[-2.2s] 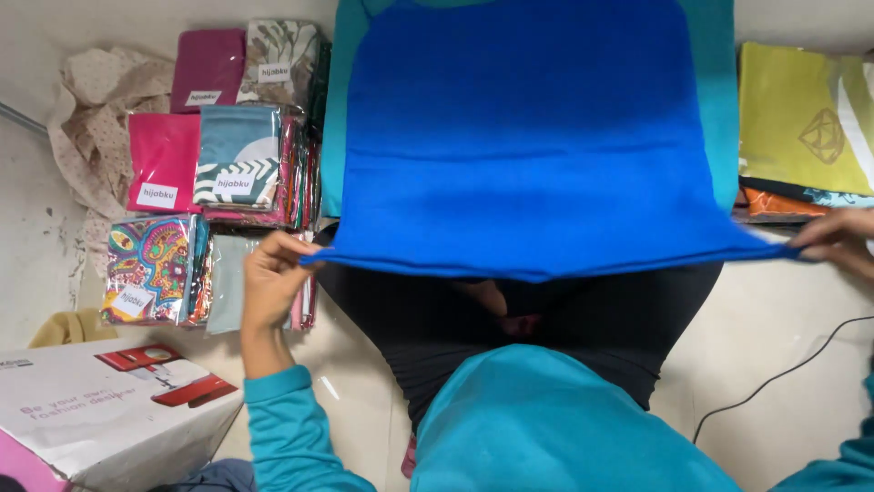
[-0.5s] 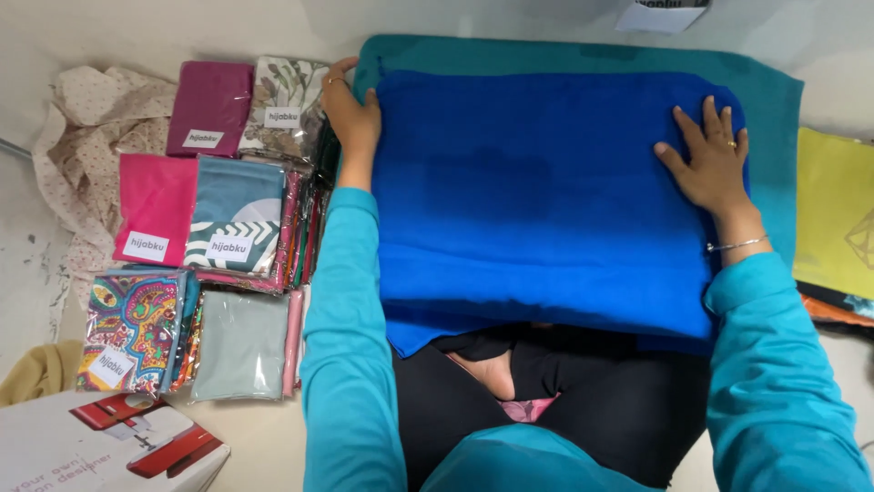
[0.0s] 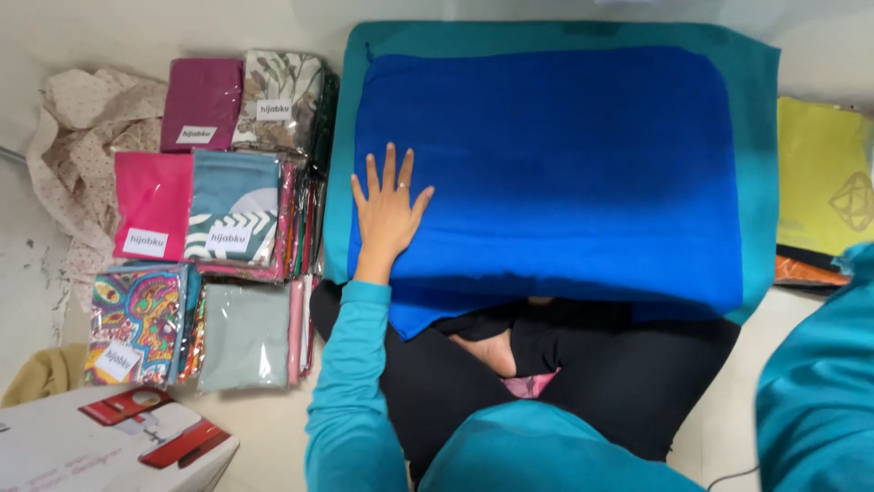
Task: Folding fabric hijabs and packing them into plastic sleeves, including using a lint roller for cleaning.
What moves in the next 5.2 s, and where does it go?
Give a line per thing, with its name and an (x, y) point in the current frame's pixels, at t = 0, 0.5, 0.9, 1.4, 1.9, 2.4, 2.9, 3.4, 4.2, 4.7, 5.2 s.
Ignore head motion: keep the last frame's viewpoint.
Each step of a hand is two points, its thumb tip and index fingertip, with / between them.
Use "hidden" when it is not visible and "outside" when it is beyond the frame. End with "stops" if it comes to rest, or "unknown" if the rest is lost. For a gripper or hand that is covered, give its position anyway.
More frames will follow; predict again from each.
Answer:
white lint roller with grey handle: hidden (751, 56) (453, 139) (441, 134) (687, 128) (711, 122) (512, 208) (450, 160) (640, 109) (699, 161) (711, 138)
left hand: (431, 189)/(409, 152) (427, 176)/(402, 140) (388, 168)/(374, 140) (381, 165)/(365, 137) (416, 171)/(391, 141) (417, 169)/(390, 138) (395, 167)/(385, 141) (386, 159)/(388, 145) (420, 174)/(390, 142) stops

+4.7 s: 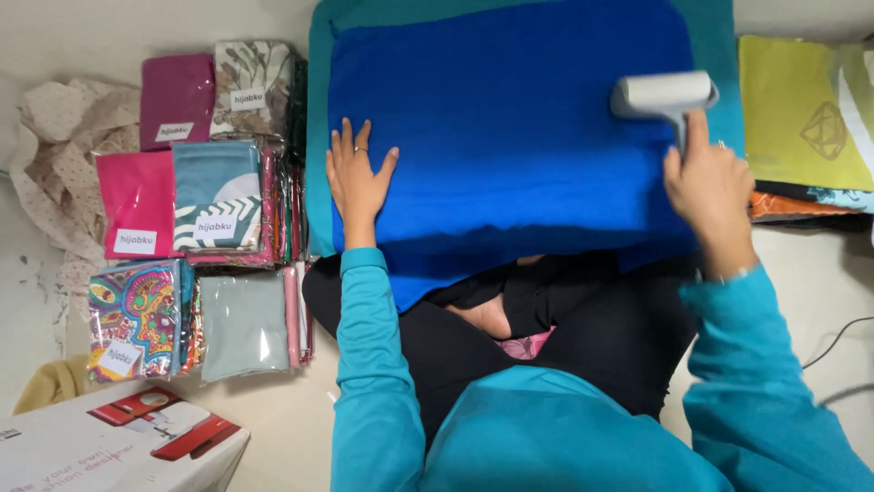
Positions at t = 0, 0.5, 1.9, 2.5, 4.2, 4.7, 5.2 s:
white lint roller with grey handle: (668, 98) (678, 75) (521, 167) (559, 70) hidden hidden hidden
left hand: (397, 151)/(365, 124) (397, 149)/(365, 122) (425, 166)/(390, 136) (426, 169)/(392, 137) (580, 255)/(619, 186) (565, 379)/(629, 262) (364, 104)/(370, 126)
right hand: (677, 152)/(694, 107) (689, 131)/(703, 87) (567, 200)/(556, 164) (587, 113)/(583, 73) unknown

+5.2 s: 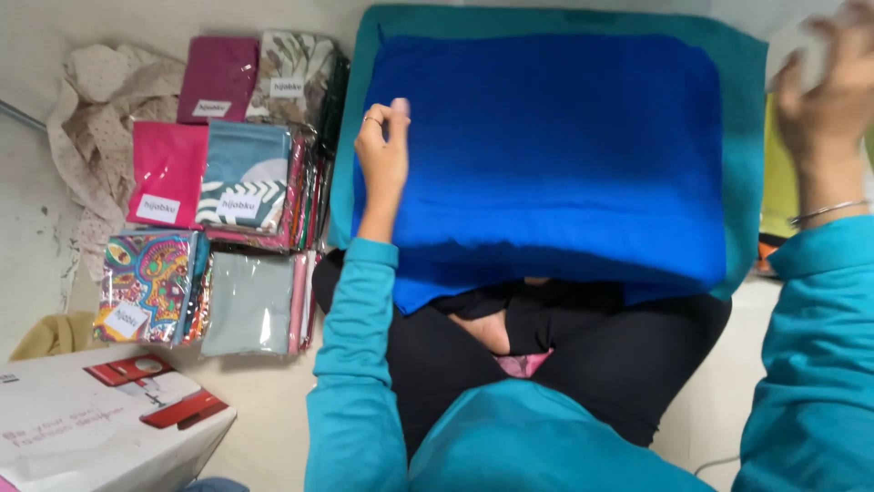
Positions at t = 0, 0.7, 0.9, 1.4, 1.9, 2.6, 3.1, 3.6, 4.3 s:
left hand: (400, 106)/(402, 128) (391, 88)/(381, 76) (389, 81)/(383, 74) (406, 86)/(407, 67) (393, 91)/(391, 81) (393, 87)/(403, 75) (397, 66)/(393, 52) (399, 70)/(394, 65) (414, 65)/(401, 59)
right hand: (802, 62)/(811, 25) (697, 82)/(714, 73) (707, 88)/(723, 73) (711, 96)/(705, 60) (687, 83)/(690, 47) (644, 93)/(641, 58) (697, 61)/(692, 56) (680, 63)/(688, 30) (697, 66)/(715, 63)

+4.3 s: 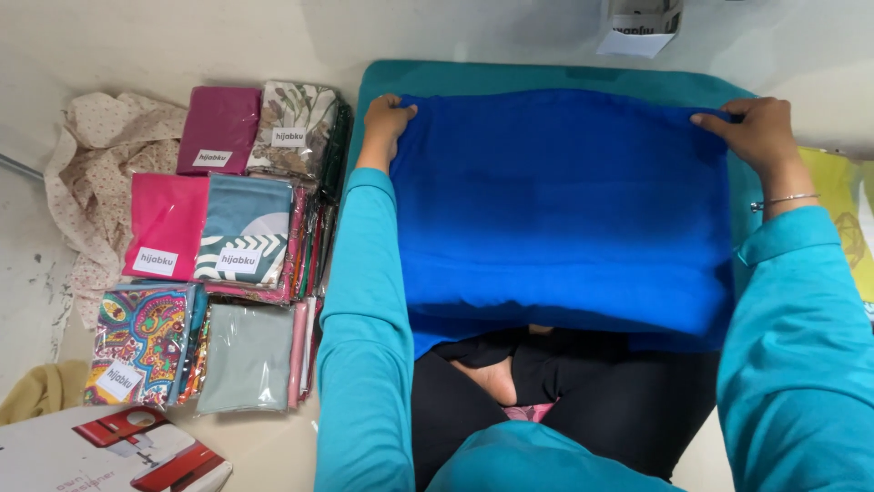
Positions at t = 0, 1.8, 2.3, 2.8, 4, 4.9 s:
royal blue hijab: (560, 216) (607, 445) (582, 267) (570, 179) (562, 218) (548, 217)
left hand: (413, 110)/(399, 102) (273, 440)/(312, 415) unknown

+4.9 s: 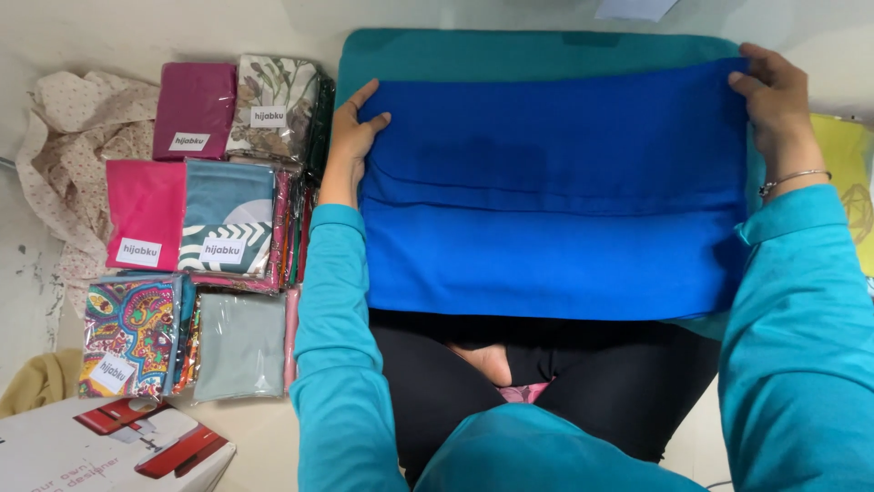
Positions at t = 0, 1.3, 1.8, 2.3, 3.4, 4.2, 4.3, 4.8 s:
royal blue hijab: (553, 195) (554, 175) stops
white lint roller with grey handle: hidden hidden hidden (560, 160) (442, 245) (533, 146) (527, 144) (477, 87)
left hand: (386, 120)/(375, 85) (395, 159)/(380, 103) (421, 206)/(393, 172) (386, 283)/(353, 280) (415, 217)/(408, 188) (401, 148)/(401, 143) (396, 147)/(397, 143) (418, 116)/(414, 94)
right hand: (735, 80)/(741, 50) (768, 139)/(804, 96) unknown

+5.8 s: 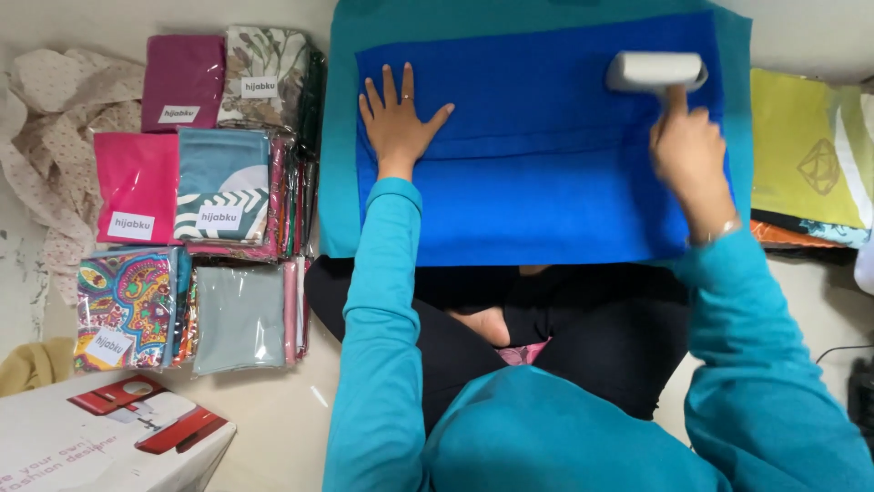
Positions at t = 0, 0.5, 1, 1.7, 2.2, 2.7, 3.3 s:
white lint roller with grey handle: (660, 75) (693, 120) (529, 141) (656, 231) (614, 203) (578, 238) (659, 251)
left hand: (450, 108)/(406, 68) (450, 108)/(408, 65) (431, 168)/(415, 128) (419, 189)/(388, 155) (417, 188)/(389, 155) (407, 187)/(386, 155) (408, 191)/(381, 157)
right hand: (665, 120)/(679, 85) (695, 170)/(713, 132) (583, 180)/(566, 145) (713, 260)/(696, 224) (670, 229)/(655, 196) (636, 257)/(612, 227) (724, 278)/(701, 248)

